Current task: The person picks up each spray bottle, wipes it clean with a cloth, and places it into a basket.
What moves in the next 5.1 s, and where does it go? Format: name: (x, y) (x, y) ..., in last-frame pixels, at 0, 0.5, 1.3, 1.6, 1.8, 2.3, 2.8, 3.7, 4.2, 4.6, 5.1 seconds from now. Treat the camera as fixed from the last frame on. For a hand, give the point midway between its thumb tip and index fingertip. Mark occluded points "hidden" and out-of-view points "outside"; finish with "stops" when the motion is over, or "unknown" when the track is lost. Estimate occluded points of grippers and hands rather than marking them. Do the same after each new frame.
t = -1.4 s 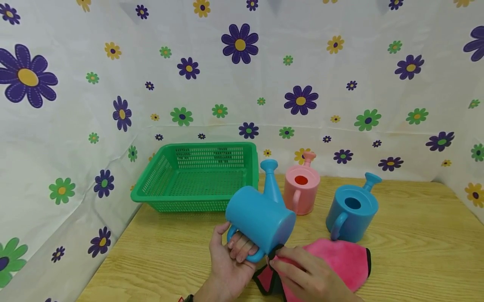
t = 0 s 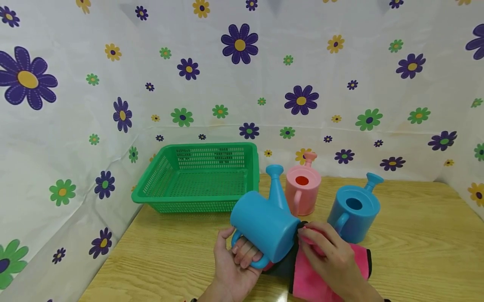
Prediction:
blue watering can: (265, 223) (267, 225) (262, 220) (261, 219) (261, 218) (263, 219) (276, 236) (292, 259) (290, 259) (284, 256) (279, 249)
pink and black cloth: (316, 273) (314, 271) (324, 273) (334, 264) (336, 264) (312, 271) (356, 231) (373, 235) (375, 236) (374, 241) (375, 242)
left hand: (227, 234) (229, 234) (225, 232) (224, 231) (224, 231) (224, 229) (245, 241) (260, 257) (260, 256) (256, 253) (251, 248)
right hand: (289, 233) (292, 228) (279, 243) (273, 252) (271, 254) (288, 227) (350, 183) (274, 222) (273, 226) (274, 243) (281, 248)

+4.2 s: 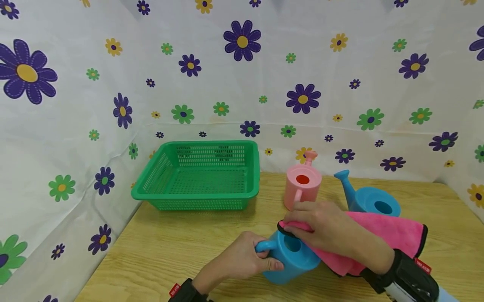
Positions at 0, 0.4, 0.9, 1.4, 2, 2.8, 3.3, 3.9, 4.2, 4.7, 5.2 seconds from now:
blue watering can: (290, 258) (285, 255) (279, 247) (287, 253) (291, 254) (281, 245) (278, 242) (281, 243) (285, 245) (273, 241) (283, 250)
pink and black cloth: (376, 236) (376, 241) (377, 242) (371, 249) (355, 260) (345, 263) (338, 265) (344, 259) (347, 259) (363, 234) (373, 238)
left hand: (260, 254) (257, 251) (251, 247) (253, 254) (256, 258) (250, 247) (247, 245) (248, 250) (252, 256) (238, 242) (249, 262)
right hand: (274, 224) (275, 241) (282, 247) (281, 234) (289, 220) (290, 234) (292, 236) (296, 227) (299, 222) (329, 191) (328, 199)

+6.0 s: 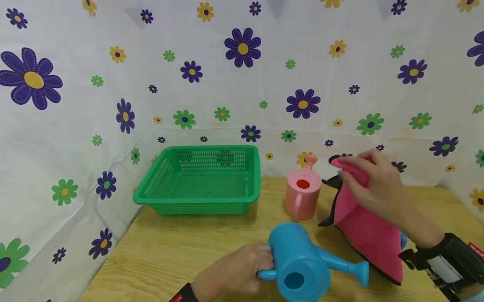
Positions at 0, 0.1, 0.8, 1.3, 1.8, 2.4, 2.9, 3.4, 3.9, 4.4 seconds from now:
blue watering can: (299, 262) (300, 262) (305, 270) (304, 269) (300, 271) (294, 276) (300, 272) (302, 268) (300, 266) (294, 266)
pink and black cloth: (364, 226) (357, 236) (352, 260) (353, 264) (343, 270) (338, 280) (348, 273) (351, 260) (352, 260) (347, 268)
right hand: (325, 170) (310, 184) (281, 225) (279, 233) (277, 248) (277, 262) (280, 247) (284, 226) (285, 228) (282, 243)

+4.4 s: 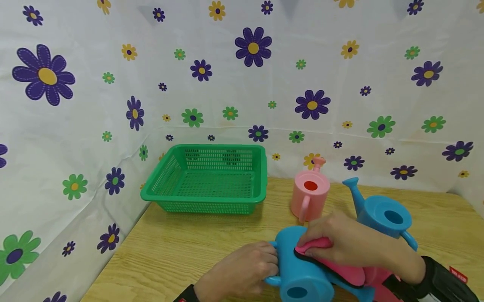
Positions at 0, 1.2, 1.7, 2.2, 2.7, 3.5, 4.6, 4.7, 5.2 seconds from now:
pink and black cloth: (357, 273) (362, 273) (360, 265) (360, 259) (362, 266) (357, 280) (362, 261) stops
right hand: (290, 244) (295, 245) (296, 229) (300, 221) (300, 234) (302, 262) (306, 222) (306, 222) (305, 226)

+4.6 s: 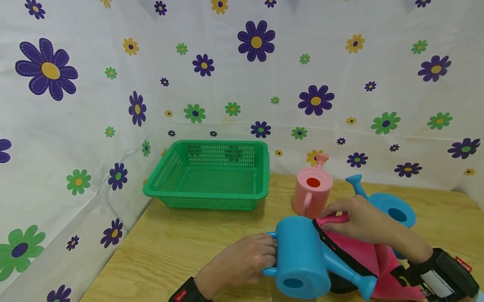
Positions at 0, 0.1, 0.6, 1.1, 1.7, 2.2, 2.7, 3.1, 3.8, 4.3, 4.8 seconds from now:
blue watering can: (302, 258) (302, 258) (300, 258) (296, 252) (294, 250) (294, 250) (294, 252) (293, 252) (289, 248) (288, 246) (293, 252)
pink and black cloth: (365, 258) (365, 259) (366, 259) (371, 267) (374, 275) (374, 275) (374, 270) (372, 271) (377, 276) (379, 279) (375, 278)
left hand: (258, 261) (258, 261) (256, 260) (253, 255) (250, 253) (250, 254) (251, 256) (251, 255) (246, 252) (245, 252) (251, 256)
right hand: (308, 219) (308, 219) (307, 223) (305, 232) (308, 248) (308, 244) (306, 237) (311, 241) (321, 249) (322, 255) (314, 254)

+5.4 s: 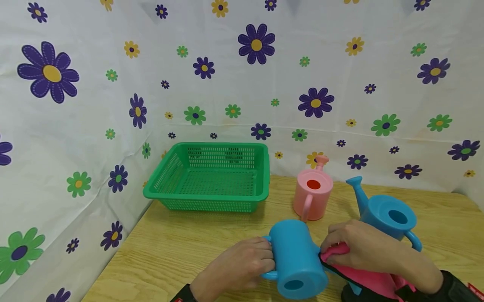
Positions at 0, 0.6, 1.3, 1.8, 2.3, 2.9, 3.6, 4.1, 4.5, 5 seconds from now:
blue watering can: (297, 259) (291, 253) (258, 194) (212, 161) (203, 164) (187, 171) (186, 174) (187, 174) (188, 174) (186, 170)
pink and black cloth: (371, 280) (383, 265) (389, 271) (389, 274) (391, 275) (391, 276) (388, 277) (387, 276) (388, 277) (381, 276)
left hand: (256, 263) (252, 255) (233, 216) (201, 178) (193, 179) (178, 176) (178, 181) (178, 173) (178, 173) (203, 174)
right hand: (310, 250) (338, 223) (356, 235) (357, 239) (357, 241) (358, 244) (357, 247) (357, 249) (358, 250) (352, 255)

